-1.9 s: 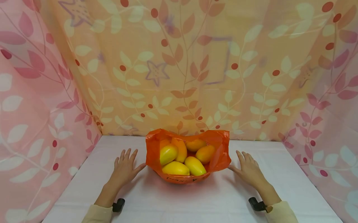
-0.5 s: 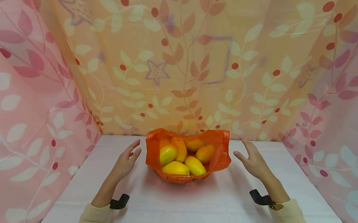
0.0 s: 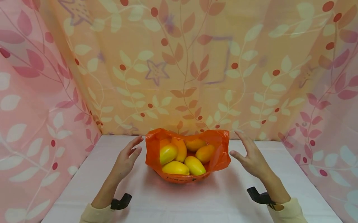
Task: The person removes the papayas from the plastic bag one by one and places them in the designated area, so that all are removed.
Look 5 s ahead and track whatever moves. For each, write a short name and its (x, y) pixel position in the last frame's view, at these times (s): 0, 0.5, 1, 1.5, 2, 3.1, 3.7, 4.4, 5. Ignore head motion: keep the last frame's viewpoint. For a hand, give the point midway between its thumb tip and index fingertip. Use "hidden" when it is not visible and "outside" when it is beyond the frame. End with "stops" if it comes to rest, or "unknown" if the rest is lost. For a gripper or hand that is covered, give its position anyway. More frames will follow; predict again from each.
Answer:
left hand: (140, 142) (143, 138) (154, 146) (161, 146) (158, 139) (156, 130) (155, 130) (154, 135) (154, 136)
right hand: (231, 142) (228, 140) (224, 136) (206, 136) (191, 144) (176, 150) (172, 151) (164, 154) (163, 156)

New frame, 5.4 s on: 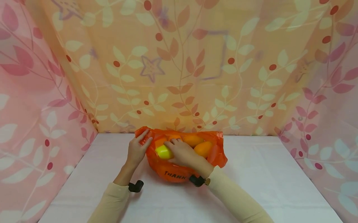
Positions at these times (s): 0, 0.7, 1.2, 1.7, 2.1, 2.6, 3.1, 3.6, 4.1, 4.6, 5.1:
small greenish-yellow papaya: (164, 152) (174, 147) (186, 132) (213, 113) (227, 109) (232, 115) (229, 123) (225, 131) (223, 134) stops
right hand: (164, 153) (173, 149) (184, 134) (211, 114) (226, 109) (230, 114) (228, 122) (224, 132) (223, 135) (223, 138) (224, 135)

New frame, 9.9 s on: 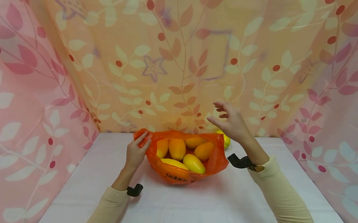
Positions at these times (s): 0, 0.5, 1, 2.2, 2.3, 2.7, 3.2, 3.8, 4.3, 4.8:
large yellow papaya: (174, 164) (174, 164) (174, 164) (174, 164) (174, 164) (171, 165) (169, 166) (170, 164) (176, 159) (179, 154)
right hand: (210, 111) (194, 124) (182, 136) (172, 160) (172, 161) (170, 167) (169, 168) (169, 166) (174, 158) (177, 152)

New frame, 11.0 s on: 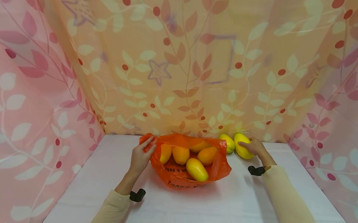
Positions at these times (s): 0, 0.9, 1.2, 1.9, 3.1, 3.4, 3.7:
right hand: (245, 142) (248, 131) (246, 122) (231, 112) (189, 132) (181, 141) (175, 153)

